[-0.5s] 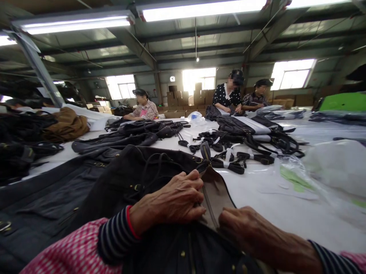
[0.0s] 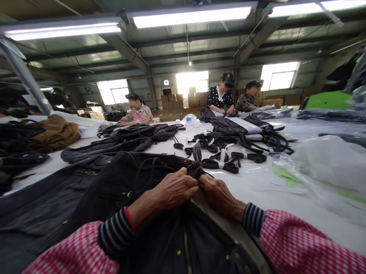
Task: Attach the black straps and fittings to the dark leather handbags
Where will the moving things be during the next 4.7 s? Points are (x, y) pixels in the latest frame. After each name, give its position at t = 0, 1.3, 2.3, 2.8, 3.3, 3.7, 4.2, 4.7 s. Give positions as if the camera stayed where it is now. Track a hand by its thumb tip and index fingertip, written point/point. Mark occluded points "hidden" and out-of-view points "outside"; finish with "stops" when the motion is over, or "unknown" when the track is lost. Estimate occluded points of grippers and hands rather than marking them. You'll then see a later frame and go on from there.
dark leather handbag: (163, 221) (164, 181) (168, 181) (169, 182) (170, 184) (168, 207) (167, 205) (162, 200)
small green tag: hidden hidden hidden (286, 166) (286, 169) (217, 201) hidden hidden
left hand: (195, 190)/(190, 197) (195, 196)/(202, 204) (199, 198)/(202, 202) unknown
right hand: (204, 185)/(202, 187) (212, 203)/(210, 200) (289, 175)/(287, 179) (291, 171)/(288, 176) (285, 163)/(284, 169) (219, 192)/(220, 198) (210, 201)/(207, 202) (206, 203)/(208, 207)

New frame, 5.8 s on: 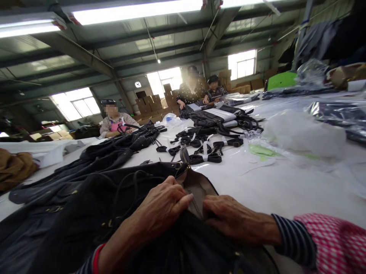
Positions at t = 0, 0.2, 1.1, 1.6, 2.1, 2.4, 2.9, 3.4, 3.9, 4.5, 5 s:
dark leather handbag: (149, 228) (148, 222) (150, 186) (165, 178) (161, 185) (159, 189) (159, 205) (159, 205) (161, 212) (159, 208) (158, 206)
coiled black strap with white band: (205, 158) (205, 158) (195, 157) (208, 166) (227, 187) stops
left hand: (192, 196)/(181, 214) (186, 196)/(190, 197) (185, 189)/(188, 193) (184, 184)/(183, 186) unknown
right hand: (209, 222)/(210, 223) (204, 215)/(205, 220) (204, 163)/(199, 158) (221, 173)/(213, 167) (314, 153)/(312, 156) (307, 153)/(310, 156) (311, 141)/(312, 145) (288, 102)/(288, 107) (304, 194)/(307, 197) (260, 177)/(257, 178) (260, 175)/(260, 175)

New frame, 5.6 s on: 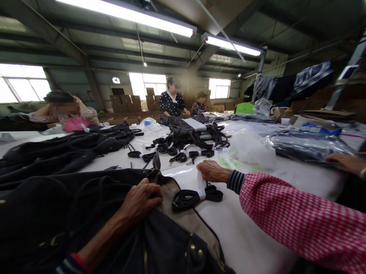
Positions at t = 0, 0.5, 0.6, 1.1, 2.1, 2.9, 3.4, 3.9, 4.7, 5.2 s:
dark leather handbag: (123, 228) (123, 223) (124, 221) (122, 216) (126, 212) (122, 219) (122, 230) (121, 232) (120, 256) (122, 252)
coiled black strap with white band: (198, 196) (198, 196) (198, 196) (198, 196) (198, 196) (200, 195) (201, 196) (202, 198) (191, 221) (183, 217)
thin plastic loop fastener: hidden hidden hidden hidden hidden hidden (201, 171) (202, 167) (175, 194) (166, 198)
right hand: (205, 173)/(201, 175) (206, 175)/(204, 176) (206, 177)/(203, 176) (212, 166)/(206, 166) (216, 164)/(213, 168) (205, 174)/(203, 175) (207, 173)/(206, 175) (207, 171)/(206, 172) (187, 194)/(189, 195) (174, 202)/(178, 201)

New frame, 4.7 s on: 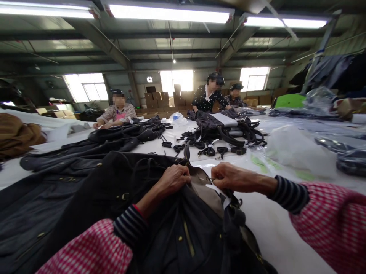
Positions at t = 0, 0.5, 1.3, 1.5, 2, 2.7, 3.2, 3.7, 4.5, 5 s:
dark leather handbag: (163, 217) (164, 215) (166, 214) (165, 212) (164, 212) (161, 213) (161, 210) (161, 210) (162, 211) (162, 208)
coiled black strap with white band: (228, 204) (220, 200) (213, 207) (213, 204) (214, 205) (215, 199) (219, 198) stops
thin plastic loop fastener: (207, 180) (198, 182) hidden hidden hidden (195, 176) (194, 173) (194, 170) stops
left hand: (189, 178)/(189, 182) (189, 179)/(189, 183) (187, 185)/(193, 181) (186, 185)/(193, 180) (189, 184)/(192, 181) (192, 174)/(190, 169) (194, 169)/(192, 160) (196, 173)/(192, 162) (197, 170)/(196, 175) (198, 169)/(197, 175)
right hand: (219, 183)/(222, 183) (206, 187)/(210, 186) (200, 192)/(203, 188) (198, 191)/(202, 188) (198, 191)/(202, 188) (206, 180)/(202, 179) (206, 168)/(212, 171) (194, 165)/(199, 170) (197, 168)/(199, 173) (197, 167)/(198, 172)

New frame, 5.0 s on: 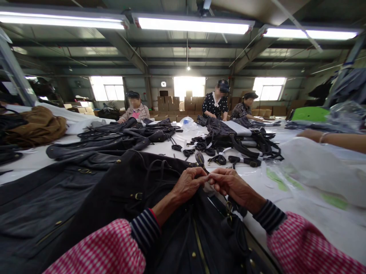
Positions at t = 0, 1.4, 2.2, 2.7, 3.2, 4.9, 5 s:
dark leather handbag: (172, 213) (172, 214) (176, 222) (190, 231) (196, 220) (170, 204) (172, 203)
coiled black strap with white band: (234, 212) (234, 214) (236, 217) (237, 197) hidden hidden hidden
left hand: (211, 177)/(209, 183) (207, 181)/(205, 186) (201, 200)/(213, 207) (203, 186)/(209, 198) (202, 169)/(206, 177) unknown
right hand: (211, 175)/(210, 180) (206, 180)/(209, 183) (251, 211)/(232, 200) (247, 185)/(235, 185) (205, 207)/(204, 207) (207, 157)/(208, 157) (209, 155)/(211, 156)

